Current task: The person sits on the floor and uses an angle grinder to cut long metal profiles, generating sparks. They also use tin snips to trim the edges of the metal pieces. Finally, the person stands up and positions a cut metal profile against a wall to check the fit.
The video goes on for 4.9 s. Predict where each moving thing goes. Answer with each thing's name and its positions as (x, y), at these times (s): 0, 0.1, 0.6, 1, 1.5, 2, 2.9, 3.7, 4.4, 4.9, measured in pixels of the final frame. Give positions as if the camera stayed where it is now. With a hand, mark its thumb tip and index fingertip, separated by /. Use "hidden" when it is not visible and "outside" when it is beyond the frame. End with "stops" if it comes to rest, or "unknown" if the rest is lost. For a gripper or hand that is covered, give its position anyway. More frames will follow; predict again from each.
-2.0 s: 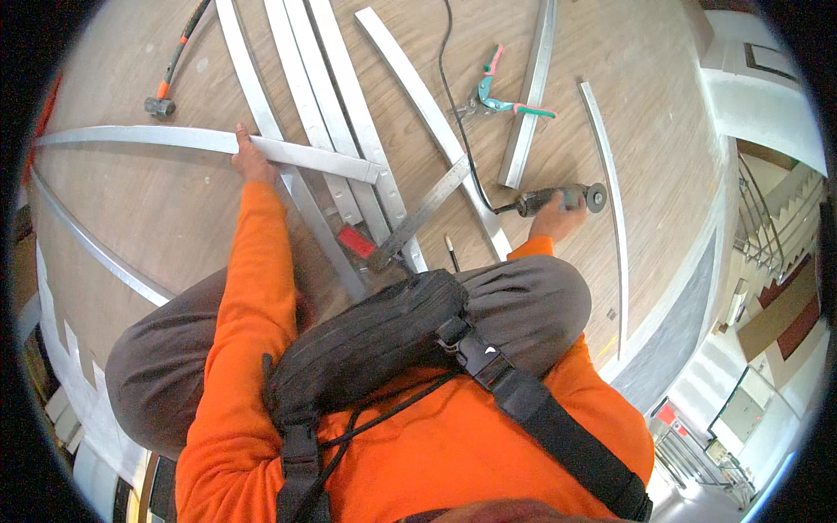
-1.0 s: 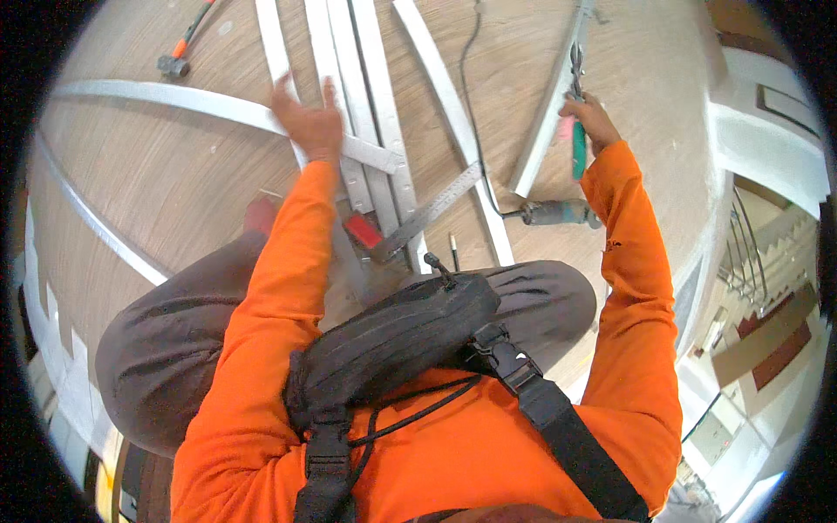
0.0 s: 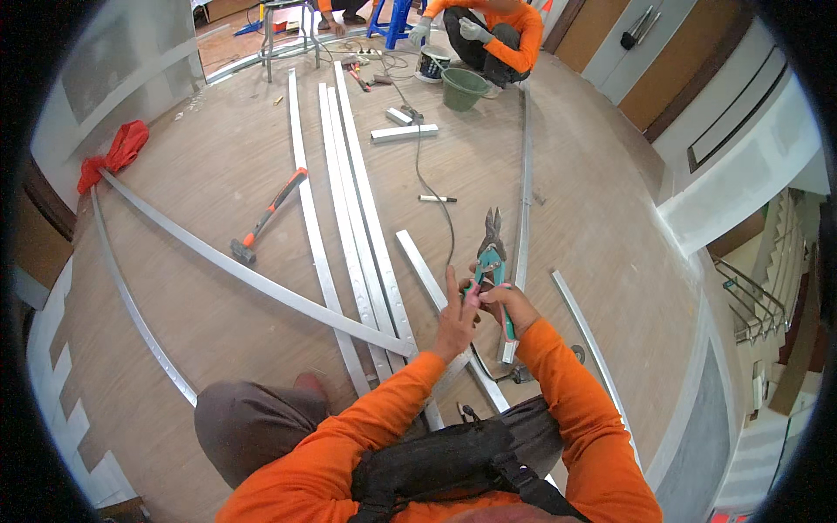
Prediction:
long silver metal profile: (249, 276) (249, 276) (268, 287) (281, 282) (294, 279) (294, 281) (296, 281) (296, 279) (297, 289) (267, 233)
teal and pink tin snips: (490, 265) (479, 274) (480, 355) (473, 349) (469, 339) (470, 338) (470, 337) (471, 336) (451, 322) (521, 278)
left hand: (473, 300)/(453, 269) (414, 297)/(392, 284) (313, 294)/(315, 306) (315, 281)/(316, 287) (317, 273)/(314, 280) (316, 274)/(315, 278) (316, 274)/(315, 279) (315, 271)/(316, 274) (321, 285)/(322, 288) (308, 231)/(288, 240)
right hand: (486, 294)/(472, 275) (473, 303)/(464, 285) (491, 371)/(489, 363) (482, 370)/(481, 360) (477, 362)/(475, 355) (479, 360)/(478, 353) (479, 357)/(482, 351) (479, 356)/(479, 348) (473, 326)/(481, 326) (530, 300)/(526, 274)

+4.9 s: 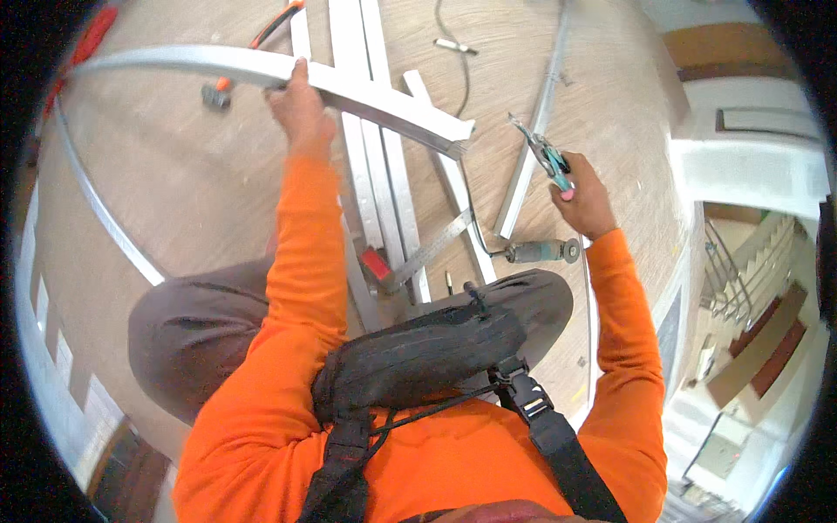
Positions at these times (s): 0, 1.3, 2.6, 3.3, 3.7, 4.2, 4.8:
long silver metal profile: (255, 65) hidden hidden (197, 47) (253, 84) (297, 12) (291, 4)
teal and pink tin snips: (548, 157) outside outside (550, 5) (506, 171) (539, 192) (503, 166)

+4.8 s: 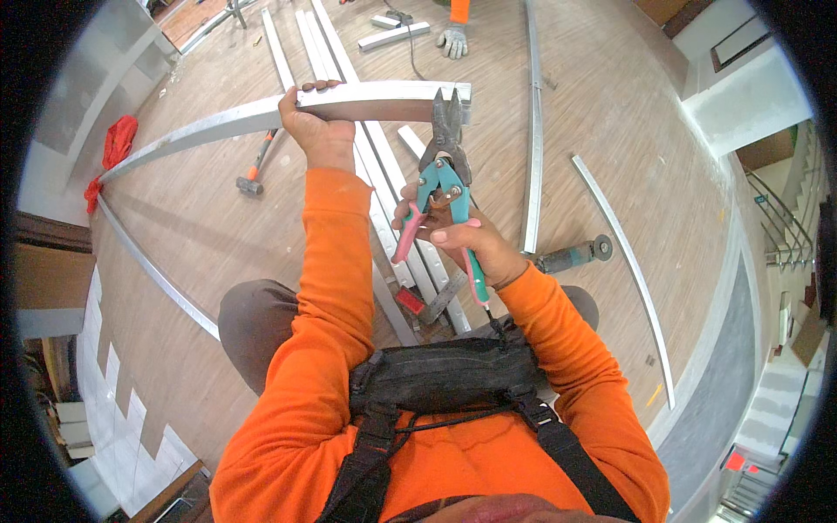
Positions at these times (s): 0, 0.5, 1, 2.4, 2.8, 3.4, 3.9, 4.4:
long silver metal profile: (268, 112) (269, 111) (269, 112) (281, 118) (253, 116) (215, 115) (199, 132) (229, 126)
teal and pink tin snips: (445, 186) (442, 183) (444, 184) (553, 146) (445, 112) (431, 75) (390, 81) (416, 102)
left hand: (290, 91)/(303, 89) (293, 88)/(302, 87) (296, 90)/(304, 88) (320, 95)/(320, 103) (238, 91)/(226, 111) (200, 102)/(176, 114) (171, 119)/(163, 124) (204, 113)/(208, 120)
right hand: (442, 233)/(410, 193) (429, 227)/(406, 194) (422, 217)/(411, 214) (548, 186)/(548, 141) (449, 160)/(431, 108) (450, 124)/(412, 77) (415, 126)/(385, 86) (429, 153)/(408, 113)

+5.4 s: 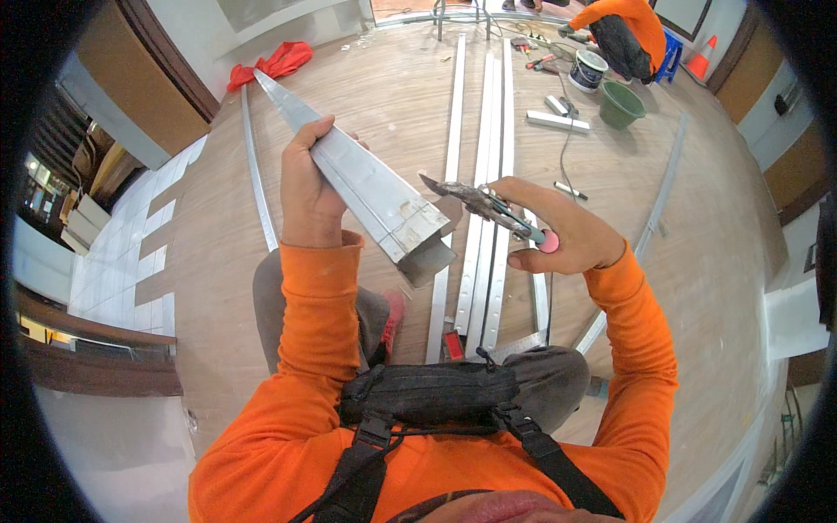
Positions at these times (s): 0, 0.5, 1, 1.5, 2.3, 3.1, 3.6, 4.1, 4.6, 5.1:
long silver metal profile: (340, 160) (339, 159) (339, 159) (340, 162) (374, 160) (476, 233) (487, 227) stops
teal and pink tin snips: (492, 209) (490, 213) (490, 208) (492, 213) (550, 172) (504, 424) stops
corded angle grinder: (596, 387) (596, 387) (596, 387) (596, 387) (596, 387) (596, 387) (607, 395) (646, 402) (638, 373) (608, 360)
steel try square with red handle: (507, 349) (507, 349) (507, 349) (507, 349) (507, 349) (507, 349) (507, 349) (513, 338) (462, 339) (462, 339)
left hand: (335, 116)/(330, 129) (321, 114)/(331, 123) (324, 115)/(334, 122) (327, 120)/(336, 127) (362, 120)/(369, 127) (509, 262)/(500, 273) (508, 330)/(510, 313) (479, 352)/(490, 331) (564, 358)/(555, 336) (562, 389)/(564, 362)
right hand: (516, 262)/(483, 196) (508, 267)/(475, 210) (510, 263)/(477, 202) (514, 257)/(484, 196) (535, 222)/(538, 184) (484, 435)/(508, 432) (603, 383)/(598, 390) (652, 397)/(647, 396) (635, 375)/(626, 365) (608, 373)/(591, 360)

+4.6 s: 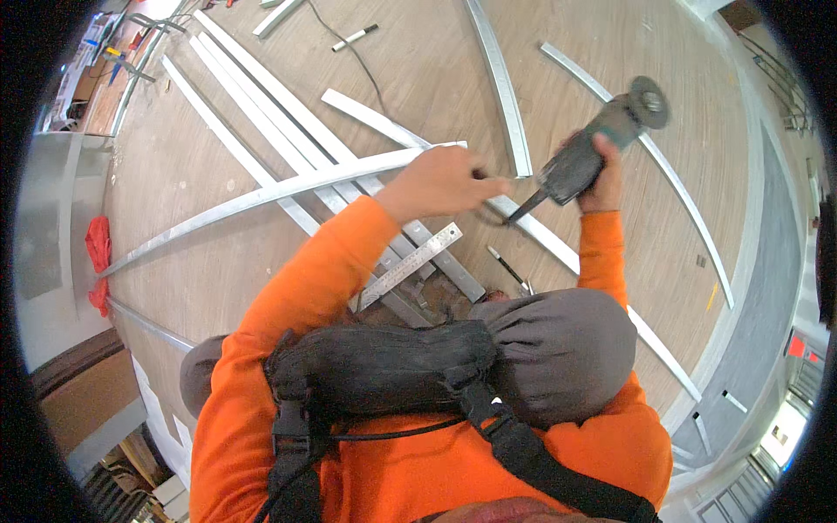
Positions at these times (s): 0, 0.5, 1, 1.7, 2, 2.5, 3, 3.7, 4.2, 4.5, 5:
corded angle grinder: (602, 140) (550, 163) (546, 166) (508, 160) (498, 162) stops
left hand: (503, 200)/(472, 183) (537, 224)/(512, 193) (548, 238)/(522, 201) (376, 179)/(371, 154) (384, 164)/(378, 141) stops
right hand: (598, 137)/(577, 132) (567, 162)/(536, 163) (590, 181)/(547, 167) (514, 172)/(525, 165) (511, 175)/(523, 166) stops

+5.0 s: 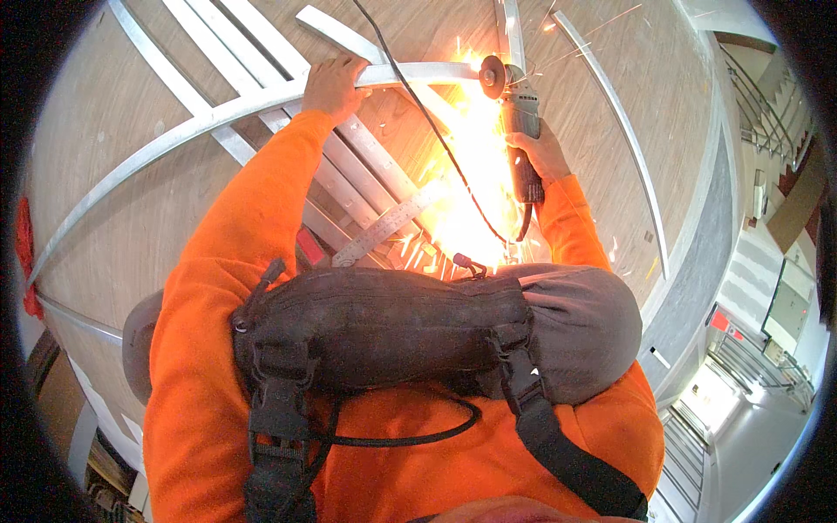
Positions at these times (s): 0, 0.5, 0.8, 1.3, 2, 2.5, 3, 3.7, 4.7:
long silver metal profile: (238, 109) (237, 109) (238, 109) (246, 107) (242, 107) (236, 112) (257, 101) (247, 104) (239, 102)
corded angle grinder: (522, 126) (519, 121) (517, 118) (530, 133) (537, 117) (538, 109) (514, 144) (510, 132) (514, 139)
left hand: (366, 88)/(366, 62) (366, 90)/(367, 65) (366, 90)/(367, 64) (369, 89)/(361, 64) (371, 89)/(361, 68) (376, 86)/(359, 72) (382, 89)/(365, 64) (386, 90)/(367, 66) (376, 73)/(357, 71)
right hand: (511, 135)/(518, 122) (510, 130)/(516, 119) (508, 125)/(514, 114) (521, 139)/(523, 134) (530, 135)/(547, 113) (531, 125)/(539, 106) (502, 151)/(510, 149) (492, 135)/(500, 134) (500, 153)/(528, 142)

